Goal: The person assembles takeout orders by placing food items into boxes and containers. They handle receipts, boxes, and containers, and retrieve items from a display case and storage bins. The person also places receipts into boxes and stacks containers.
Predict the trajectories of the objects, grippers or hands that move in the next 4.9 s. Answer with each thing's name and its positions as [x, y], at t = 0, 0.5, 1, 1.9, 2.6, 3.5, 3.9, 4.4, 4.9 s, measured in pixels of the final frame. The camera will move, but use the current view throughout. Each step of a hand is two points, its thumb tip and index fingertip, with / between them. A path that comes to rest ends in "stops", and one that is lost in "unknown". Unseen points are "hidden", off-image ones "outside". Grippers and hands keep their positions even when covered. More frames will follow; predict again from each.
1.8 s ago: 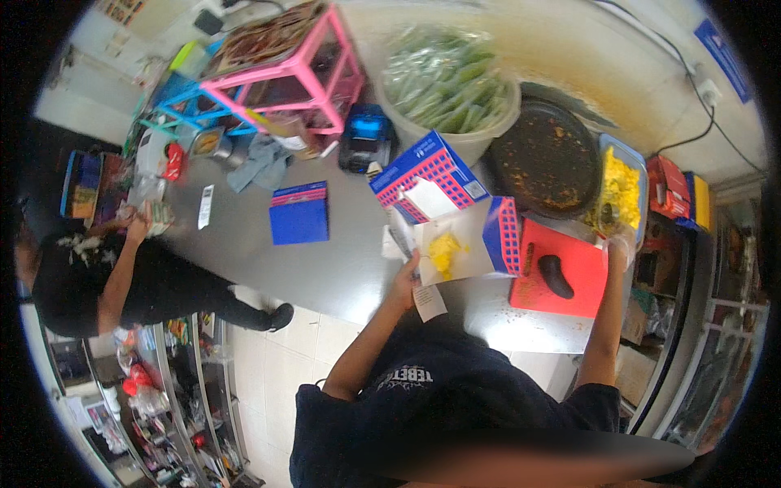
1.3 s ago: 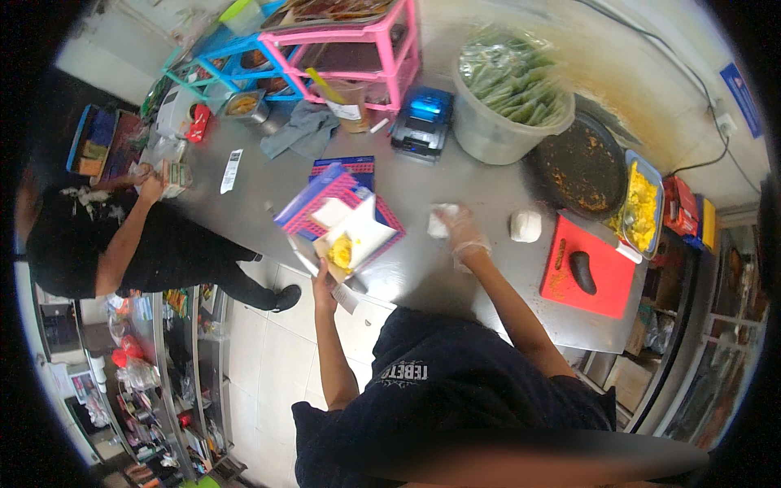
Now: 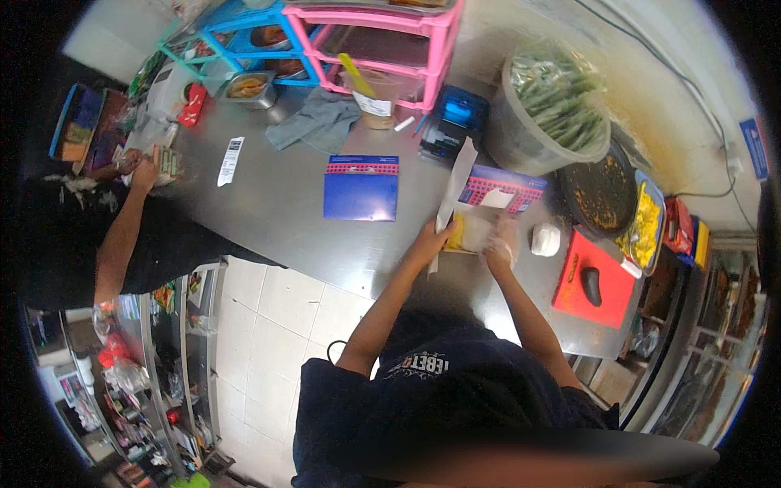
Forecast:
blue and pink takeout box: [492, 210] [486, 192] stops
blue and pink takeout box: [361, 188] [357, 191] [360, 235] [459, 258] [446, 235] [499, 229] [578, 232] [591, 235] [540, 244]
long order receipt: [454, 189] [297, 229] [323, 174] [405, 223] [380, 250] [430, 249] [525, 230] [545, 223] [481, 248]
metal serving spoon: hidden hidden hidden hidden [660, 233] [643, 239] [650, 239] [635, 245] [650, 243]
left hand: [451, 224]/[446, 214] [301, 237]/[304, 209] [353, 243]/[349, 224] [392, 264]/[388, 246] [404, 259]/[391, 253] [448, 263]/[442, 256] [537, 246]/[523, 245] [550, 233]/[539, 243] [492, 250]/[487, 250]
right hand: [493, 230]/[492, 217] [377, 183]/[378, 158] [397, 235]/[390, 218] [554, 252]/[553, 243] [653, 240]/[652, 242] [630, 255]/[626, 254] [639, 253]/[634, 250] [596, 267]/[602, 256] [645, 249]/[644, 250]

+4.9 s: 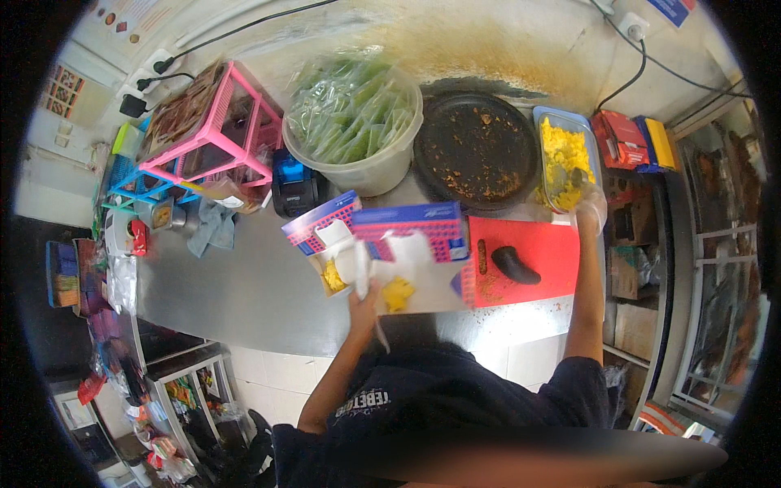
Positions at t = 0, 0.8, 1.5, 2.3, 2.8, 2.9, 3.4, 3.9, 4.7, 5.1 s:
blue and pink takeout box: [412, 256] [309, 310] [292, 294] stops
long order receipt: [364, 281] [294, 341] [241, 327] [194, 278] [190, 318] [190, 324] [191, 348] [142, 316] [132, 280] [132, 274]
metal serving spoon: [577, 182] [537, 208] hidden hidden hidden hidden hidden hidden hidden hidden
wrapped white rice ball: hidden [373, 289] [295, 320] stops
packet of green vegetables: hidden hidden hidden hidden [371, 125] [330, 149] [315, 286] hidden hidden hidden
left hand: [373, 279]/[376, 279] [305, 340]/[303, 338] [259, 328]/[243, 308] [187, 300]/[204, 267] [184, 338]/[199, 302] [186, 345]/[200, 310] [189, 371]/[199, 332] [142, 335]/[142, 303] [132, 299]/[135, 270] [128, 293]/[136, 261]
right hand: [583, 188]/[584, 189] [372, 295]/[371, 275] [319, 276]/[307, 265] [396, 107]/[389, 92] [362, 101]/[364, 87] [342, 149]/[341, 142] [308, 296]/[299, 290] [199, 212]/[205, 205] [210, 182]/[214, 176] [196, 203]/[204, 205]

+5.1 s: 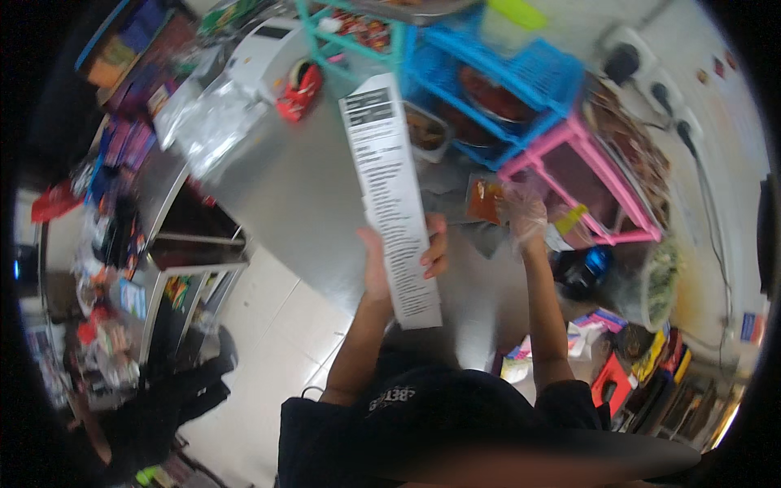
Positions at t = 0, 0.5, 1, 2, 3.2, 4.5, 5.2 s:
long order receipt: [393, 201] [404, 283] [427, 344] [524, 334] [532, 335] [511, 315] [504, 307]
orange sauce packet: [486, 199] [677, 221] [675, 236] [545, 363] [521, 363] [507, 343] [507, 343]
left hand: [354, 224]/[413, 186] [366, 310]/[416, 263] [383, 374]/[444, 322] [487, 336]/[545, 331] [497, 336]/[557, 326] [476, 325]/[531, 286] [471, 315]/[527, 277]
right hand: [509, 185]/[501, 188] [682, 186]/[676, 182] [693, 223]/[689, 216] [554, 349]/[556, 344] [508, 363]/[519, 340] [623, 297]/[629, 282] [663, 288]/[665, 286]

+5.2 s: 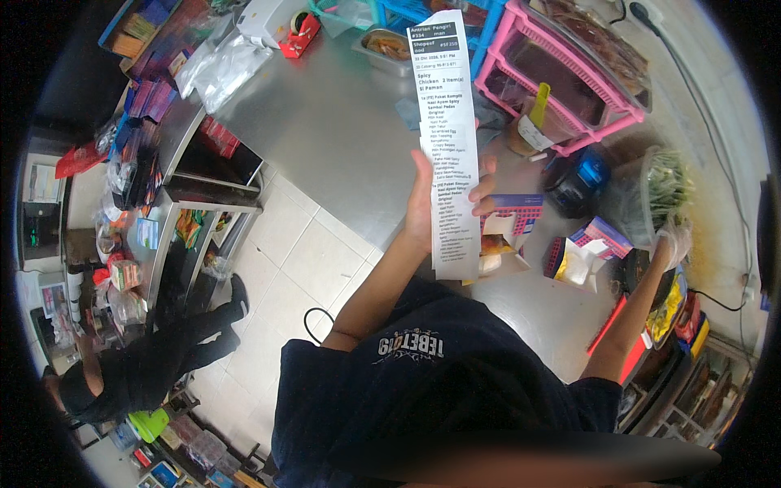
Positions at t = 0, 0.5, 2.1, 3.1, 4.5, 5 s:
long order receipt: [447, 146] [438, 143] [408, 90] [346, 98] outside [571, 199]
packet of green vegetables: [674, 220] [687, 220] [566, 122] [377, 99] hidden hidden
orange sauce packet: hidden hidden hidden [453, 59] [567, 256] [552, 234]
left hand: [407, 147]/[471, 122] [397, 148]/[461, 123] [422, 96]/[433, 79] [368, 101]/[366, 103] [372, 25]/[365, 20] [550, 211]/[552, 202]
right hand: [673, 223]/[677, 223] [695, 238]/[699, 238] [617, 142]/[613, 120] [450, 68]/[454, 56] [574, 252]/[579, 256] [551, 229]/[554, 224]

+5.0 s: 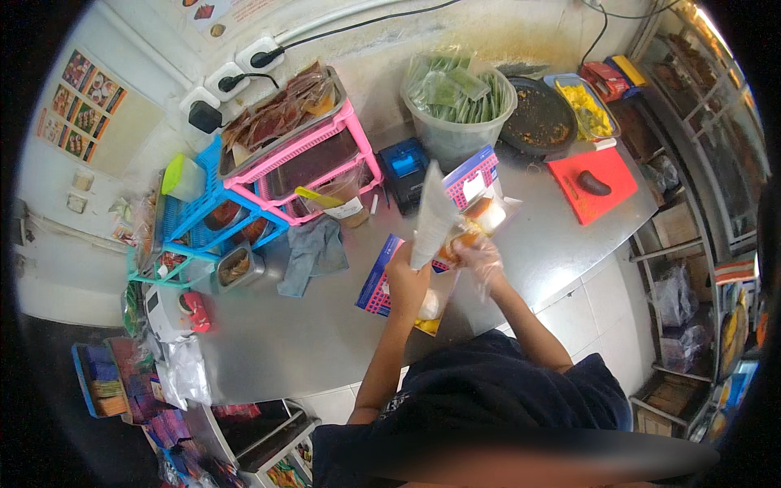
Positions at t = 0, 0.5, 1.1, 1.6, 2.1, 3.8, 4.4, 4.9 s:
long order receipt: [432, 220] [355, 252] [470, 221] [667, 225] [694, 171] [731, 148] [724, 170] [689, 215]
orange sauce packet: [461, 242] [479, 205] hidden hidden hidden hidden hidden [681, 135]
fried chicken piece: hidden hidden hidden hidden hidden hidden [732, 205] [686, 155]
sliding glass display door: hidden hidden [749, 188] [749, 188] hidden [736, 153] stops
left hand: [431, 249]/[426, 240] [400, 271]/[397, 264] [482, 244]/[482, 212] [670, 230]/[671, 238] [695, 170]/[697, 183] [731, 143]/[733, 159] [727, 172]/[721, 175] [693, 229]/[688, 203]
right hand: [455, 243]/[455, 233] [482, 197]/[489, 195] [582, 270]/[580, 267] [686, 303]/[684, 303] unknown

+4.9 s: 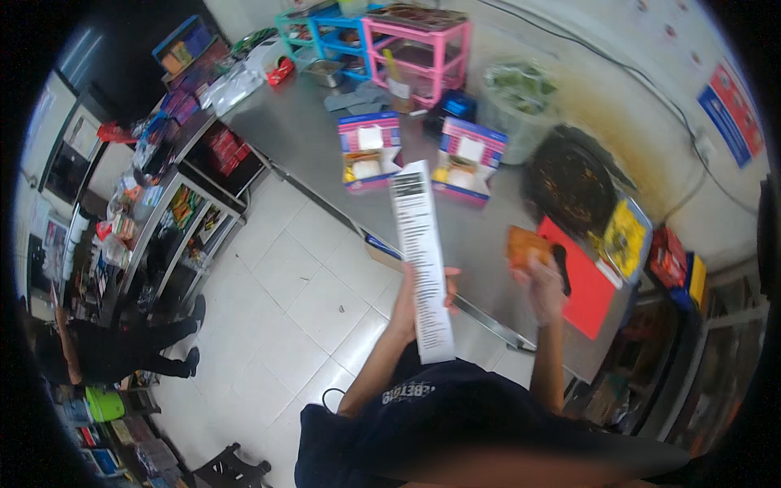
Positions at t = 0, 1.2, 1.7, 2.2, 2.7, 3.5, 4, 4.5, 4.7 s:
long order receipt: [422, 260] [290, 201] [482, 248] [576, 294] [519, 290] [207, 327] [189, 306] [234, 204] [263, 201]
fried chicken piece: [527, 248] hidden hidden hidden hidden [312, 206] stops
fried chicken piece: hidden hidden hidden hidden hidden [380, 225] [387, 195] [375, 192] [370, 190]
left hand: [401, 263]/[457, 272] [303, 203]/[306, 202] [489, 249]/[498, 238] [582, 295]/[584, 288] [523, 292]/[531, 282] [204, 329]/[217, 320] [185, 304]/[195, 298] [232, 205]/[242, 211] [261, 203]/[264, 207]
right hand: [536, 260]/[531, 245] [378, 200]/[387, 188] [626, 445]/[642, 441] unknown

